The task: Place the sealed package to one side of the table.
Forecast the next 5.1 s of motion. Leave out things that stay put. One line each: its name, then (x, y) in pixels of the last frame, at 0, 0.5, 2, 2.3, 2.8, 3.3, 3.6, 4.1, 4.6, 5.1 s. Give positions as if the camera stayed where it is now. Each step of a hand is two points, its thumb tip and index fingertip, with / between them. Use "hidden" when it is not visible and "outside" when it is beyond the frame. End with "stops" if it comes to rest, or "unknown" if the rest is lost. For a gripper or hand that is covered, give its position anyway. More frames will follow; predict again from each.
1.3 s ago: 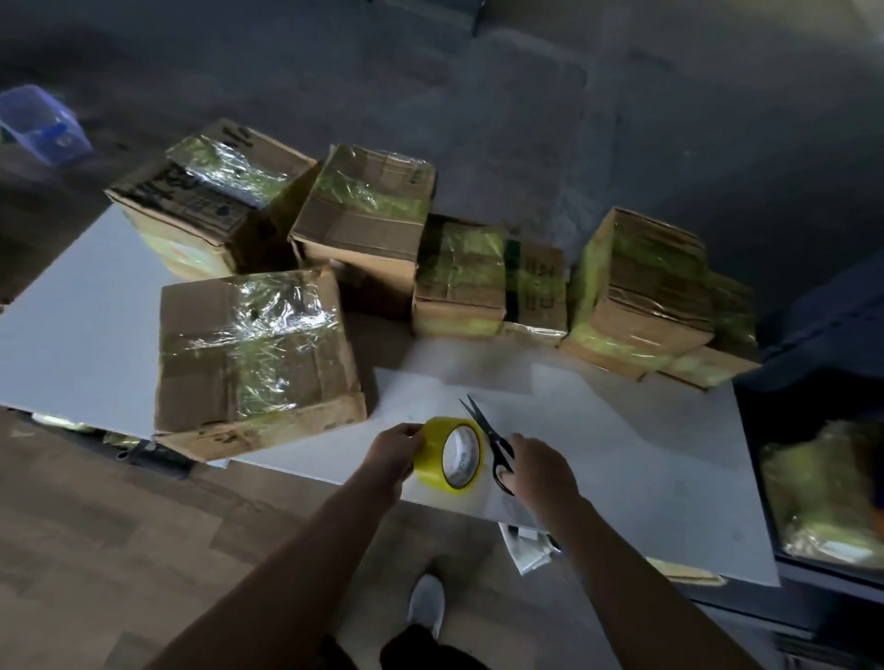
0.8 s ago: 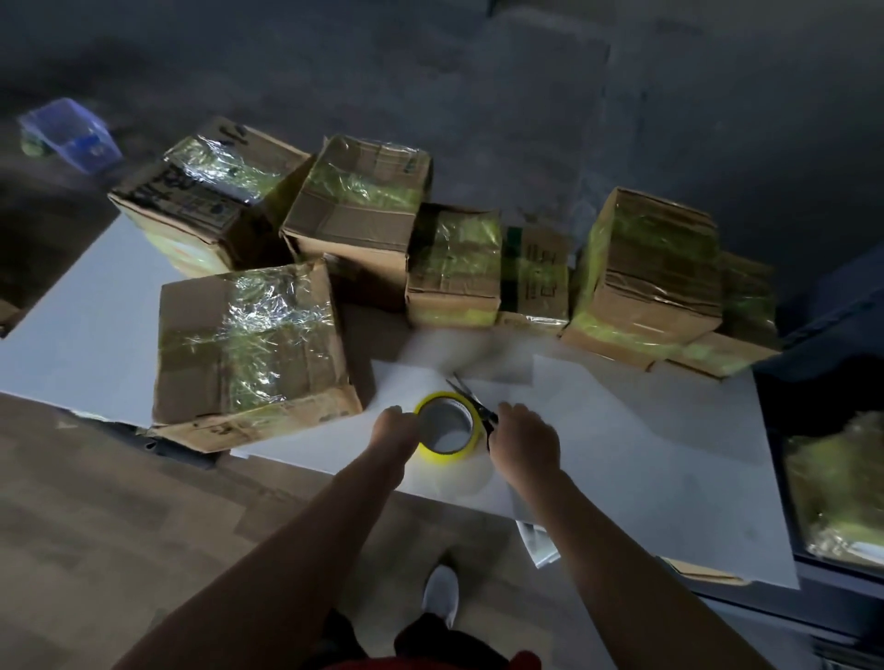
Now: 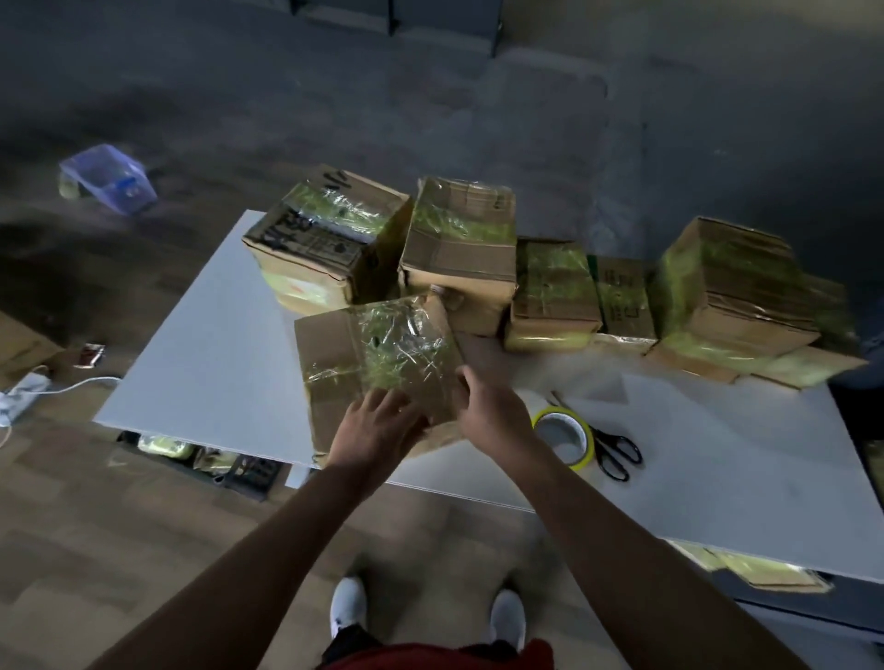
wide plain cardboard box with crossed tape: (383, 370) (380, 397) (415, 429) (424, 415) (378, 381) (372, 337) (362, 266) (298, 164) (184, 121) (215, 188)
left hand: (418, 442)/(414, 425) (383, 377)/(368, 337) (351, 375)/(347, 420) (330, 370)/(354, 399) (276, 347)/(313, 384) (283, 324)/(298, 340) (261, 262)/(276, 276) (156, 87)/(200, 137) (87, 59)/(97, 53) (156, 162)/(154, 173)
right hand: (456, 386)/(460, 368) (443, 404)/(474, 367) (485, 393)/(476, 436) (500, 375)/(493, 412) (405, 343)/(425, 365) (408, 290)/(428, 307) (400, 215)/(428, 221) (350, 134)/(378, 169) (251, 110)/(249, 142) (265, 168)/(266, 190)

